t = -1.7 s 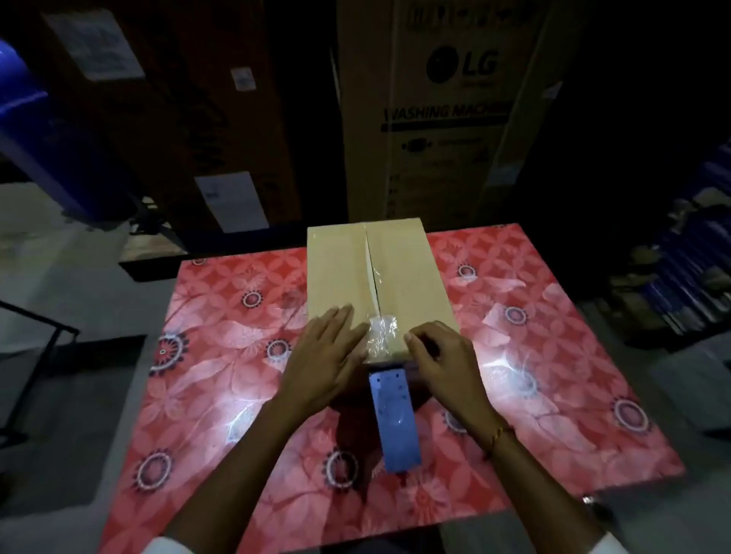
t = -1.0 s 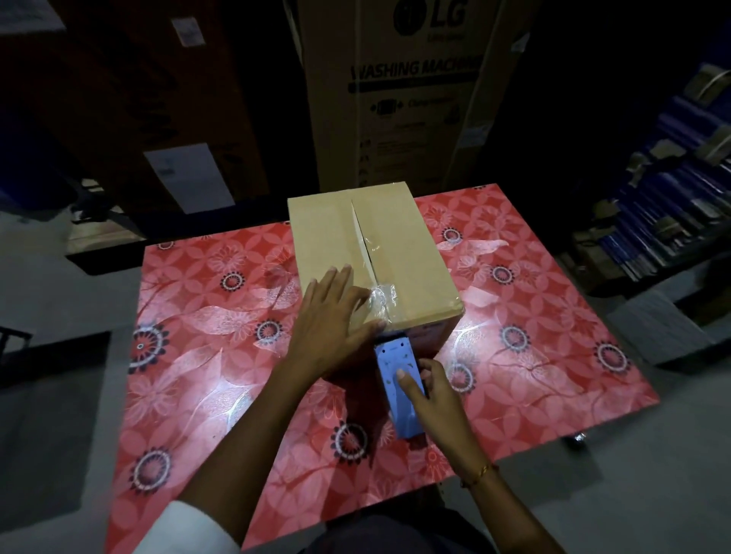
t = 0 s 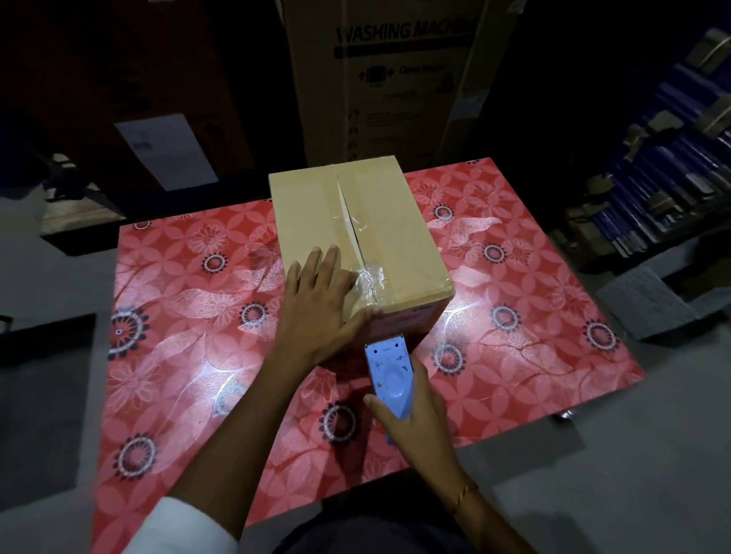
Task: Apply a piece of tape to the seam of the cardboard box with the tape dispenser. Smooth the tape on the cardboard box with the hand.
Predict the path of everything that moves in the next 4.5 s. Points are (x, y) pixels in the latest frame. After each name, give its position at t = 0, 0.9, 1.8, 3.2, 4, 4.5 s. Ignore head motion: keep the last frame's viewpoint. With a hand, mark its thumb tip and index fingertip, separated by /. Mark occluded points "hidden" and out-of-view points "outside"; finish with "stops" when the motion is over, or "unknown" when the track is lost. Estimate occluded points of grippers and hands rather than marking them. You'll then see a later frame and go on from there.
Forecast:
blue tape dispenser with clear tape roll: (392, 386) (392, 388) (415, 405) (452, 374) stops
left hand: (375, 303)/(349, 272) (382, 327)/(350, 270) (352, 335)/(351, 270) (372, 314)/(347, 254) (367, 310)/(339, 244) (360, 314)/(340, 243)
right hand: (368, 398)/(397, 353) (367, 391)/(392, 362) (411, 377)/(412, 384) (420, 295)/(435, 272) (382, 303)/(382, 270) (376, 301)/(382, 270)

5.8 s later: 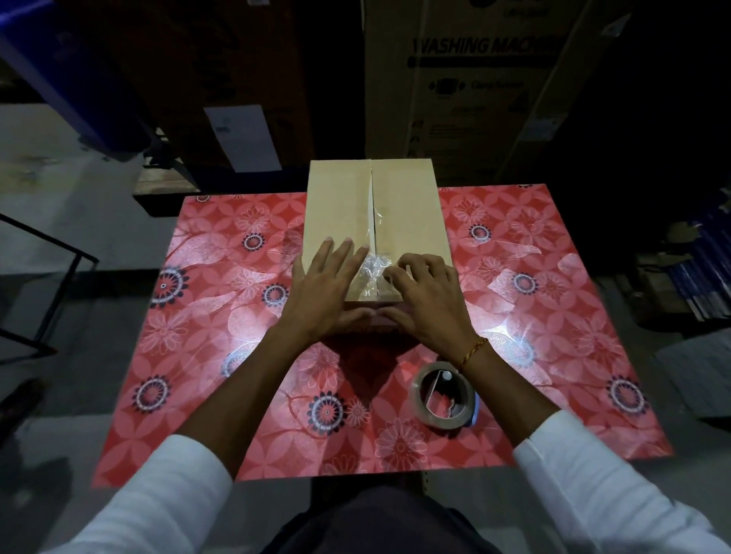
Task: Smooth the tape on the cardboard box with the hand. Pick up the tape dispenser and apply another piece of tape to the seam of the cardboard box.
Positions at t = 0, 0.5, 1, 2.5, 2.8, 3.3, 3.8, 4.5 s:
blue tape dispenser with clear tape roll: (445, 395) (445, 395) (445, 395) (445, 395) (445, 395) (448, 389) (459, 370) (423, 244)
left hand: (375, 308)/(361, 244) (355, 307)/(358, 243) (359, 308)/(344, 252) (345, 298)/(341, 257) (344, 300)/(344, 272) (428, 358)/(421, 362) (452, 333)/(442, 347) (341, 247)/(319, 221)
right hand: (383, 309)/(391, 276) (385, 306)/(392, 276) (380, 303)/(389, 274) (409, 299)/(393, 275) (440, 291)/(434, 276) (455, 380)/(468, 349) (472, 363)/(466, 347) (433, 237)/(426, 225)

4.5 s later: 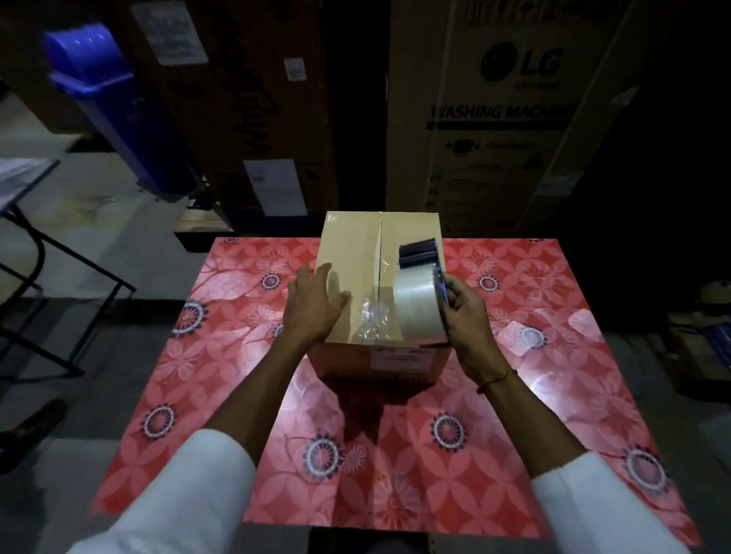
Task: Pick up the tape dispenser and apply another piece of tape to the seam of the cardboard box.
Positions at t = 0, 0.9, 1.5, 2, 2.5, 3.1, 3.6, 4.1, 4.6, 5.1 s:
blue tape dispenser with clear tape roll: (421, 294) (395, 350) (384, 343) (390, 342) (394, 339) (394, 348) (398, 345) stops
small brown cardboard box: (377, 292) (389, 333) stops
left hand: (347, 292)/(329, 266) (344, 329)/(348, 320) (378, 301)/(387, 295) (388, 293)/(393, 279) (417, 312)/(401, 279) (388, 279)/(396, 292) (385, 282)/(389, 286) stops
right hand: (430, 288)/(426, 276) (407, 338)/(402, 316) (421, 317)/(415, 282) (397, 277)/(392, 277) (407, 254)/(405, 256) (405, 262)/(404, 267) (400, 271)/(407, 278) (413, 287)/(411, 290) stops

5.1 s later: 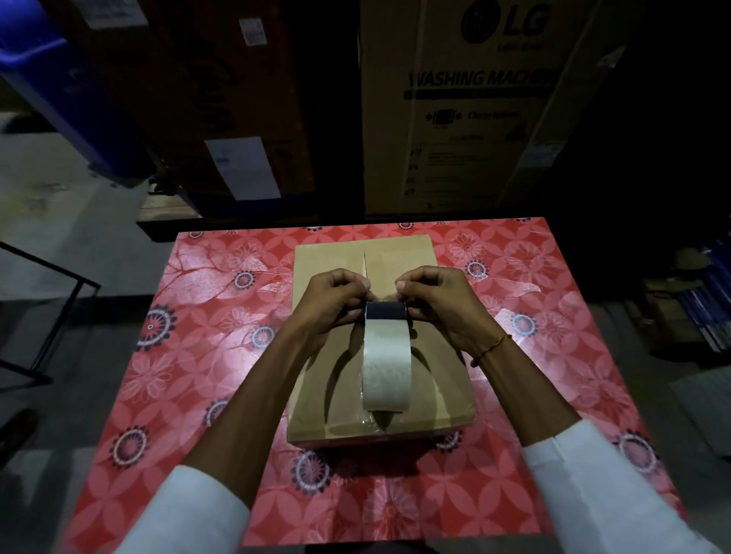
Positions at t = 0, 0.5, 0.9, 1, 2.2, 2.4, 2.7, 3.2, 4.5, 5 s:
left hand: (366, 287)/(368, 287) (362, 283)/(365, 284) (363, 269)/(373, 287) (366, 268)/(375, 288) (377, 283)/(379, 289) (370, 281)/(374, 288) (369, 279)/(375, 287) (383, 269)/(382, 287) (377, 274)/(373, 289) (375, 292)/(377, 298)
right hand: (402, 287)/(399, 287) (404, 290)/(400, 285) (404, 287)/(398, 285) (405, 287)/(398, 284) (417, 283)/(399, 267) (415, 265)/(400, 276) (391, 275)/(390, 290) (401, 274)/(393, 289) (393, 286)/(388, 279) (386, 289)/(387, 272)

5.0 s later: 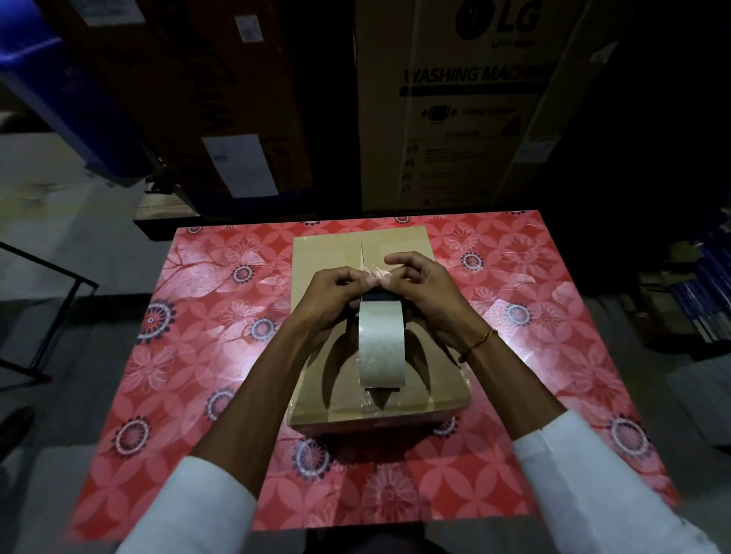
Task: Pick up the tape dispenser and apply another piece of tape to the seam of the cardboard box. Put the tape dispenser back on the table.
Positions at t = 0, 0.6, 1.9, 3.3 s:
blue tape dispenser with clear tape roll: (380, 335) (382, 335) (394, 333) (550, 383)
left hand: (372, 280)/(374, 286) (375, 269)/(378, 274) (348, 234)/(350, 238) (539, 362)/(526, 350)
right hand: (383, 277)/(384, 261) (401, 264)/(397, 255) (399, 321)/(397, 288) (553, 372)/(561, 371)

